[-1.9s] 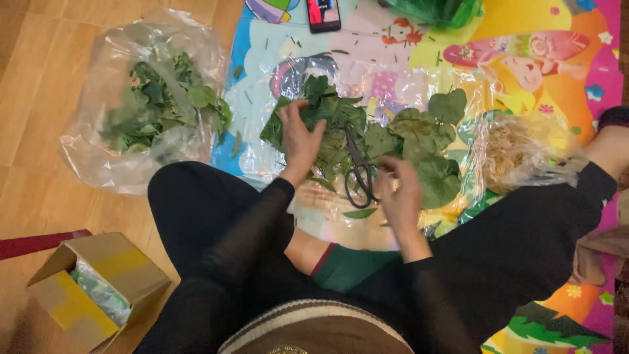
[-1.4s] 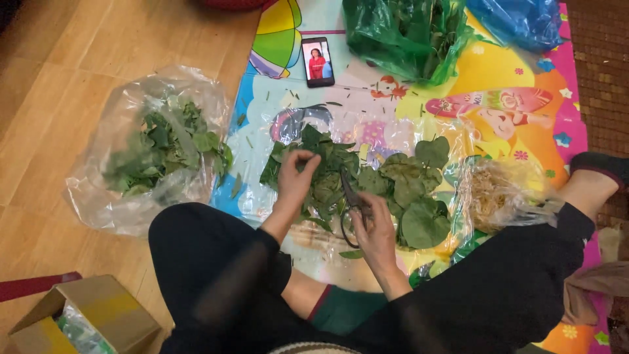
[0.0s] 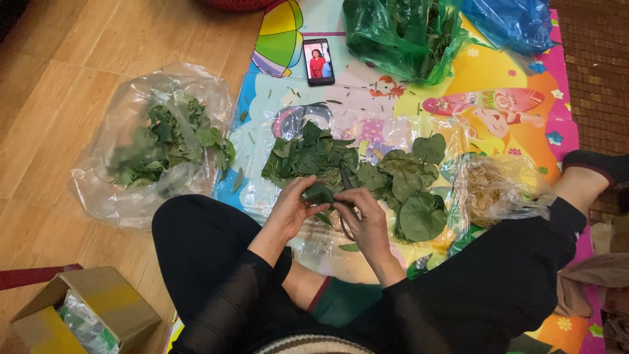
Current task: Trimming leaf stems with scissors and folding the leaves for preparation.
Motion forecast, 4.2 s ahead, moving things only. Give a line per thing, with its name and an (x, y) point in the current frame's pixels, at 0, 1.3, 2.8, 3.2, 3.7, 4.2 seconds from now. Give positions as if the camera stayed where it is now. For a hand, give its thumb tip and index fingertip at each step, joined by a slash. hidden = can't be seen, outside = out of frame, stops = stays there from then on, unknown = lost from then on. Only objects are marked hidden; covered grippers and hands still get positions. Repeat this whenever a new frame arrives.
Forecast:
pale green leaf: (317, 194) (335, 182) (405, 224) (417, 222) (393, 218) hidden
left hand: (312, 175)/(312, 181) (320, 186)/(323, 181) (409, 234)/(400, 226) (414, 240)/(406, 235) (397, 226)/(389, 211) (322, 172)/(321, 168)
right hand: (335, 203)/(334, 197) (356, 175)/(355, 164) (414, 221)/(427, 208) (427, 223)/(440, 208) (398, 217)/(411, 197) (355, 214)/(361, 192)

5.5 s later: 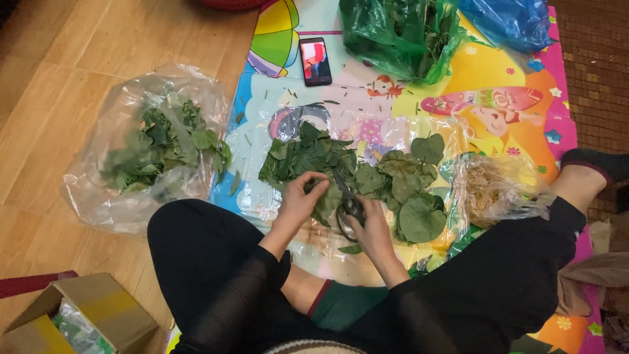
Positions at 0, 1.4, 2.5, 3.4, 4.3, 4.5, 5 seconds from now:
stack of round green leaves: (422, 218) (417, 218) (416, 219) (419, 222) (293, 157) (297, 148) (291, 142)
green leaf: (318, 195) (373, 236) (350, 217) (327, 192) (302, 167) (307, 157) hidden
left hand: (327, 185)/(328, 180) (377, 228)/(378, 219) (353, 210)/(355, 200) (331, 182)/(335, 175) (295, 153)/(299, 131) (301, 143)/(301, 125) (303, 139)/(300, 121)
right hand: (347, 220)/(356, 198) (409, 219)/(443, 193) (412, 221)/(435, 205) (413, 225)/(443, 210) (302, 152)/(318, 132) (305, 150)/(317, 128) (313, 149)/(315, 125)

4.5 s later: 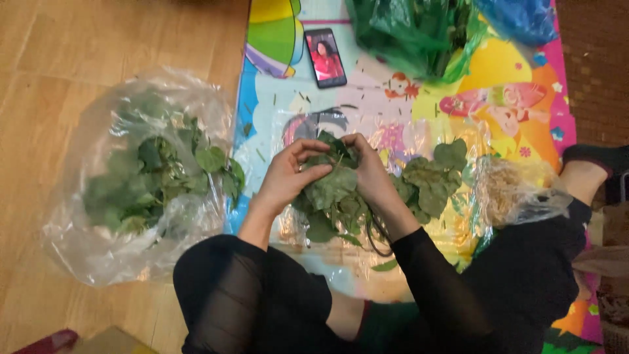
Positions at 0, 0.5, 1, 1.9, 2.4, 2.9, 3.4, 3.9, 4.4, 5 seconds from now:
black scissors: (375, 228) (375, 228) (375, 228) (375, 228) (375, 228) (375, 228) (375, 228) (369, 223) (368, 223) (419, 199)
stack of round green leaves: (330, 181) (325, 175) (332, 174) (363, 172) (357, 175) (246, 168) stops
green leaf: hidden hidden hidden hidden hidden hidden hidden hidden (329, 171) (337, 181)
left hand: (330, 171)/(325, 146) (329, 163)/(323, 141) (333, 163)/(330, 141) (354, 164)/(348, 143) (348, 172)/(331, 150) (241, 169)/(217, 162) (287, 173)/(287, 158) (327, 195)/(330, 171) (322, 183)/(326, 175) (330, 175)/(318, 169)
right hand: (326, 172)/(338, 145) (340, 175)/(338, 144) (338, 171)/(353, 144) (365, 165)/(380, 138) (366, 169)/(380, 142) (386, 204)/(391, 189) (365, 230)/(376, 210) (361, 234)/(372, 212) (362, 241)/(369, 213) (395, 200)/(400, 194)

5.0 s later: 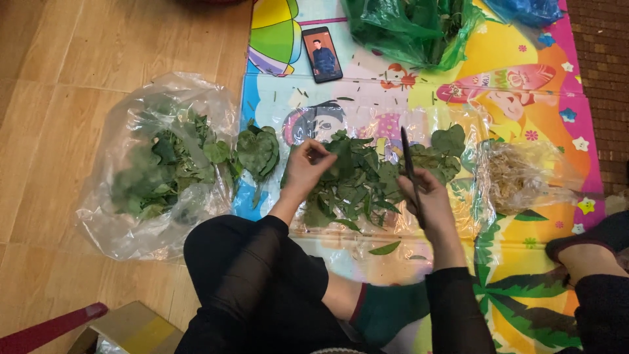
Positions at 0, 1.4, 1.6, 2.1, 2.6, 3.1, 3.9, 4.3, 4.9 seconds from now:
black scissors: (410, 172) (360, 159) (349, 161) (363, 172) (375, 171) (375, 173) (382, 178) stops
green leaf: (332, 157) (340, 158) (325, 153) (246, 151) (258, 140) (258, 140) hidden hidden hidden
left hand: (336, 158)/(325, 153) (342, 164)/(334, 141) (335, 160)/(326, 137) (241, 149)/(228, 140) (258, 137)/(244, 114) (340, 174)/(349, 155) (342, 170)/(346, 153) (341, 168)/(346, 153) (337, 164)/(350, 151)
right hand: (399, 180)/(405, 174) (350, 189)/(369, 182) (359, 185)/(372, 185) (361, 181)/(375, 188) (365, 182)/(382, 186) (366, 190)/(384, 190) (370, 194)/(385, 194) stops

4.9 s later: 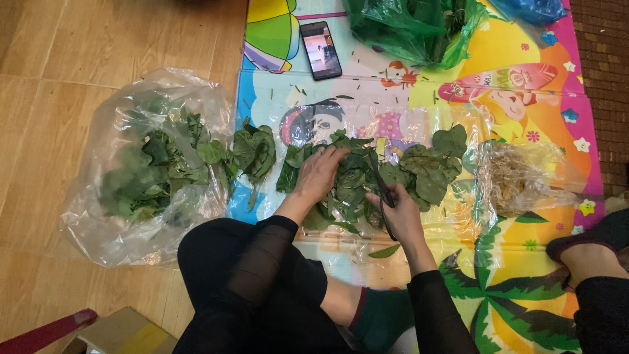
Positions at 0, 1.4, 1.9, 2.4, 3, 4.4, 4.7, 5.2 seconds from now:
black scissors: (383, 190) (411, 175) (415, 177) (397, 181) (402, 185) (387, 186) (369, 195) (368, 193)
heart-shaped green leaf: (346, 160) (369, 176) (378, 179) (370, 178) (368, 194) (354, 162) (350, 147) (355, 149)
left hand: (334, 163)/(348, 151) (363, 199)/(362, 158) (365, 176)/(358, 158) (365, 169)/(358, 164) (367, 175)/(363, 166) (346, 164)/(349, 146) (347, 166)/(342, 135) (351, 175)/(348, 134)
right hand: (367, 196)/(384, 193) (383, 185)/(405, 171) (386, 182)/(409, 170) (368, 189)/(388, 176) (379, 181)/(398, 179) (369, 188)/(381, 188) (354, 187)/(356, 191) (357, 186)/(354, 196)

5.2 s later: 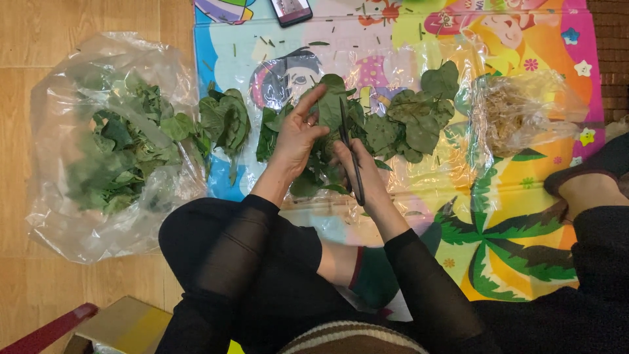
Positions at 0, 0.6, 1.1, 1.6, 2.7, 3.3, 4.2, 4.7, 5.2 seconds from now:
black scissors: (350, 149) (356, 149) (352, 157) (360, 142) (375, 131) (367, 136) (366, 137) (368, 138) (376, 134)
heart-shaped green leaf: (331, 102) (340, 110) (330, 107) (344, 115) (197, 104) (205, 114) stops
left hand: (331, 132)/(322, 84) (337, 141)/(331, 93) (331, 131)/(321, 84) (342, 148)/(340, 101) (225, 119)/(214, 110) (263, 127)/(264, 113) (261, 115)/(260, 113) (343, 154)/(339, 151) (339, 147)/(337, 126)
right hand: (337, 143)/(336, 154) (345, 138)/(343, 153) (336, 144)/(338, 156) (350, 133)/(346, 149) (374, 119)/(365, 131) (361, 125)/(358, 136) (357, 127)/(354, 136) (350, 133)/(360, 129) (350, 148)/(364, 131)

